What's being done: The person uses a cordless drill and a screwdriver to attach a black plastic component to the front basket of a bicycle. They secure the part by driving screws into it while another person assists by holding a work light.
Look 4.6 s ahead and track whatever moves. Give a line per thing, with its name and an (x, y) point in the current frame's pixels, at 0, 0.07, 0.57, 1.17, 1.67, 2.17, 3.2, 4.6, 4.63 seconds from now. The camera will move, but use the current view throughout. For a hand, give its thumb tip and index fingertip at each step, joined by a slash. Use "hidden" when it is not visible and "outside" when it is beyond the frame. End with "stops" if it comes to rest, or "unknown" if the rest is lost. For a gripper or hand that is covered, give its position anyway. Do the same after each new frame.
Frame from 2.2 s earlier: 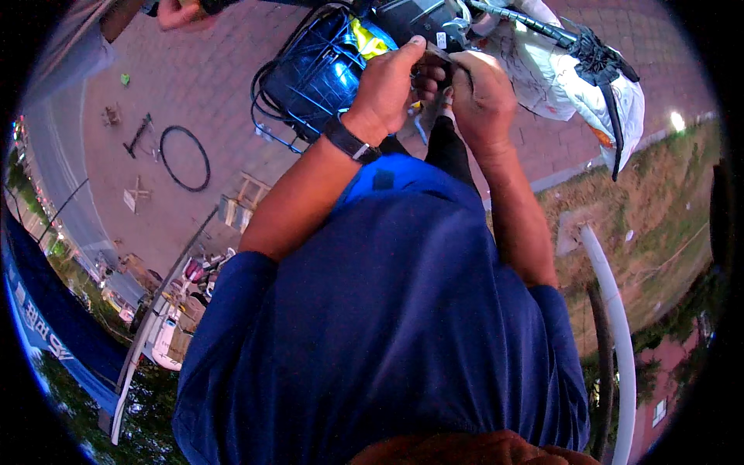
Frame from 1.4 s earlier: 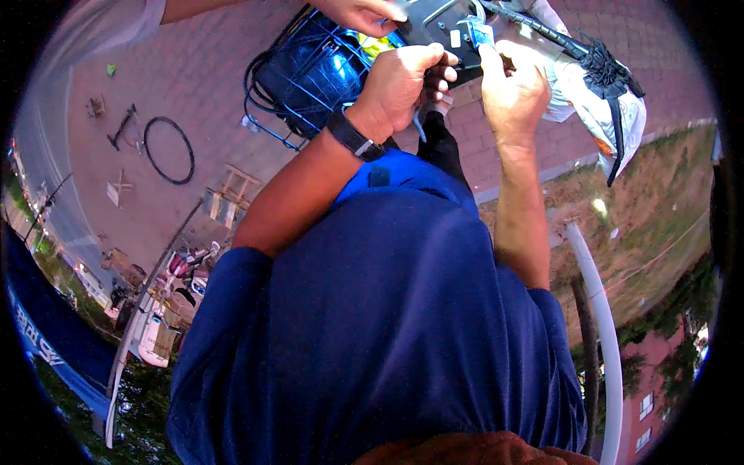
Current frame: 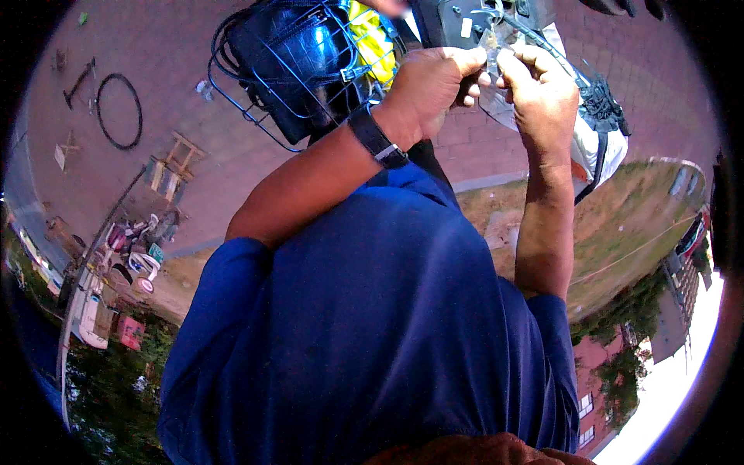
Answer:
small metal bracket plate: (493, 55) (496, 50) (494, 29) (490, 27) (491, 25) (490, 24) hidden hidden hidden
left hand: (479, 56)/(488, 66) (480, 56)/(491, 69) (464, 77)/(481, 89) (461, 78)/(480, 86) (460, 80)/(479, 88) (461, 82)/(480, 91) (478, 84)/(521, 101) (391, 120)/(395, 119) (390, 117)/(395, 116)
right hand: (504, 56)/(503, 51) (510, 52)/(508, 47) (505, 29)/(511, 20) (500, 27)/(506, 18) (500, 32)/(506, 21) (505, 26)/(507, 15) (520, 144)/(528, 129) (425, 186)/(428, 179) (423, 188)/(425, 180)

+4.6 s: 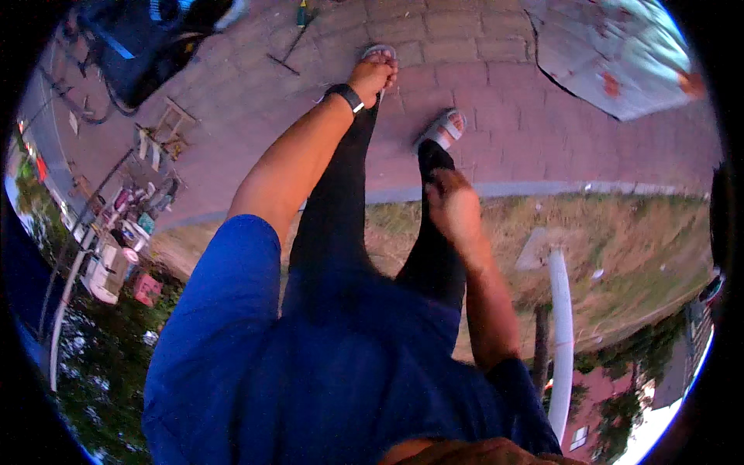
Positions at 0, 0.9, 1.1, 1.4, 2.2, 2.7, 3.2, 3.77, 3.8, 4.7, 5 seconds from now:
left hand: (392, 69)/(399, 68) (405, 29)/(405, 18) (401, 33)/(401, 21) (384, 50)/(384, 48) (511, 194)/(526, 213) (497, 174)/(495, 168) (413, 99)/(413, 90) (388, 42)/(385, 34) (387, 40)/(385, 32) (392, 34)/(391, 32) (389, 33)/(389, 33)
right hand: (431, 185)/(436, 172) (413, 159)/(415, 150) (414, 158)/(416, 148) (414, 159)/(416, 151) (509, 224)/(505, 195) (539, 232)/(544, 220) (469, 117)/(470, 104) (450, 65)/(450, 61) (448, 66)/(448, 63) (420, 44)/(422, 40) (413, 37)/(415, 33)

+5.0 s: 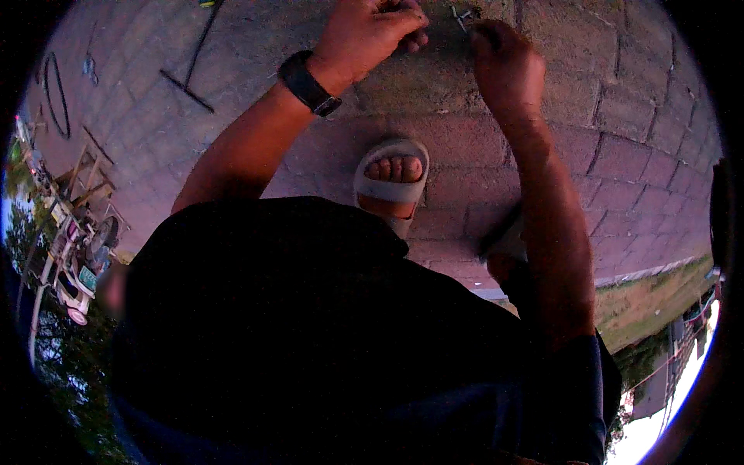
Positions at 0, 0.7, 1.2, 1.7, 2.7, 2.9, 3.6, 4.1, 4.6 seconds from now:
left hand: (418, 12)/(417, 14) outside outside outside unknown
right hand: (475, 35)/(478, 28) (471, 68)/(472, 60) (475, 71)/(476, 63) (509, 31)/(499, 26) (618, 438)/(620, 426) unknown

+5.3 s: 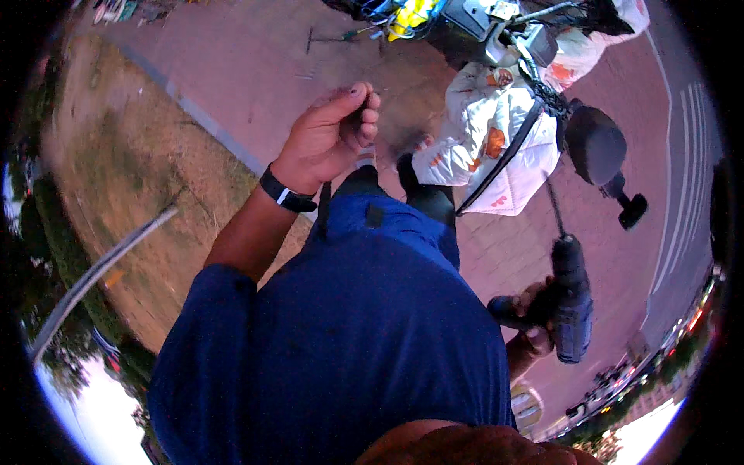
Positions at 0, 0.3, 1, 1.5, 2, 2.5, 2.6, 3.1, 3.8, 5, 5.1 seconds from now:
blue and black cordless drill: (567, 300) (537, 238) (545, 137) (448, 47) (378, 78) (360, 87) (356, 78) (368, 36) (372, 48) (321, 90) (322, 90)
small screw: hidden hidden (479, 22) outside outside outside outside outside outside (455, 73) (457, 72)
left hand: (354, 89)/(367, 89) (392, 50)/(405, 54) (474, 7)/(481, 20) outside outside outside outside outside outside/(487, 5) (549, 145)/(545, 168) (543, 164)/(540, 185)
right hand: (530, 332)/(551, 276) (501, 285)/(511, 247) (493, 176)/(502, 147) (378, 48)/(409, 48) (338, 66)/(363, 67) (316, 64)/(343, 63) (317, 56)/(342, 53) outside/(360, 2) (343, 5)/(370, 13) (315, 39)/(336, 52) (316, 42)/(336, 54)

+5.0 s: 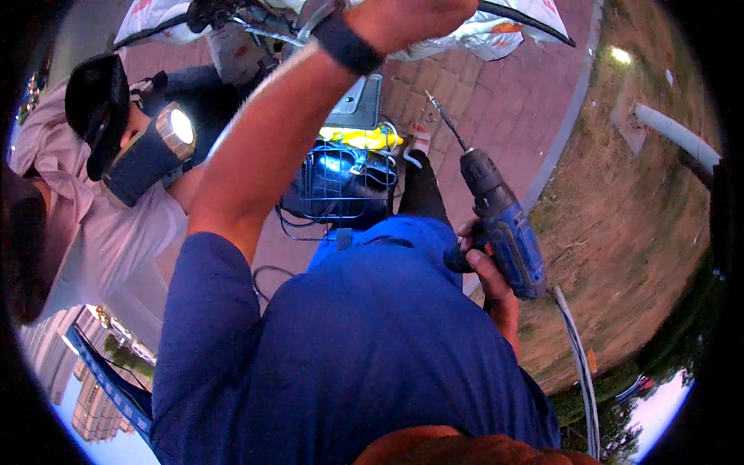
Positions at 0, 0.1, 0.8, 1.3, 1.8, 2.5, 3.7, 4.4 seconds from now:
blue and black cordless drill: (505, 223) (504, 221) (518, 218) (506, 216) (467, 210) (442, 202) (438, 204) (434, 202)
small screw: (429, 95) (427, 94) (462, 95) (425, 89) (368, 93) (348, 90) (351, 97) (348, 98)
black plastic panel: (352, 102) (352, 102) (352, 102) (352, 102) (335, 101) (340, 105) stops
left hand: outside outside outside (335, 12)/outside (305, 92)/(304, 64) (311, 87)/(307, 64) (316, 77)/(316, 73) (312, 80)/(317, 73)
right hand: (467, 254)/(469, 226) (469, 252)/(471, 225) (486, 242)/(490, 209) (470, 247)/(471, 218) (433, 249)/(433, 219) (403, 238)/(420, 187) (403, 233)/(404, 209) (392, 231)/(409, 186)

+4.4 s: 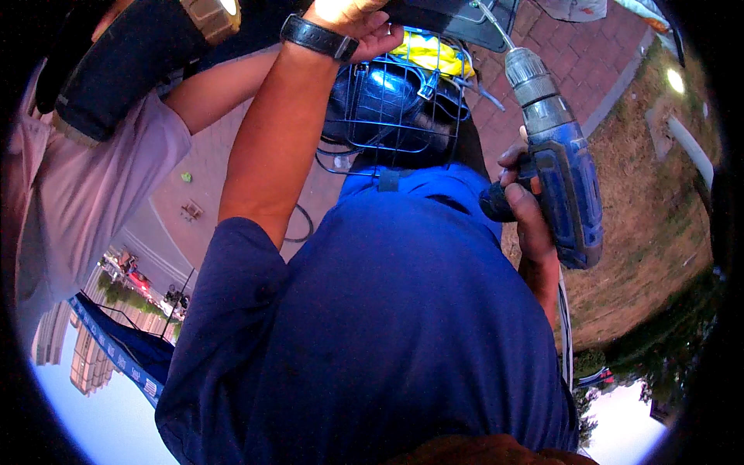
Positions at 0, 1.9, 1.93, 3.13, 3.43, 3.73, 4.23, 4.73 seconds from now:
blue and black cordless drill: (558, 163) (555, 158) (554, 158) (562, 158) (566, 160) (568, 157) (562, 154) (561, 144)
right hand: (506, 185)/(520, 132) (503, 175)/(509, 148) (503, 176)/(509, 148) (509, 181)/(525, 125) (513, 180)/(533, 125) (515, 180)/(533, 125) (507, 176)/(528, 122) (504, 166)/(526, 111)

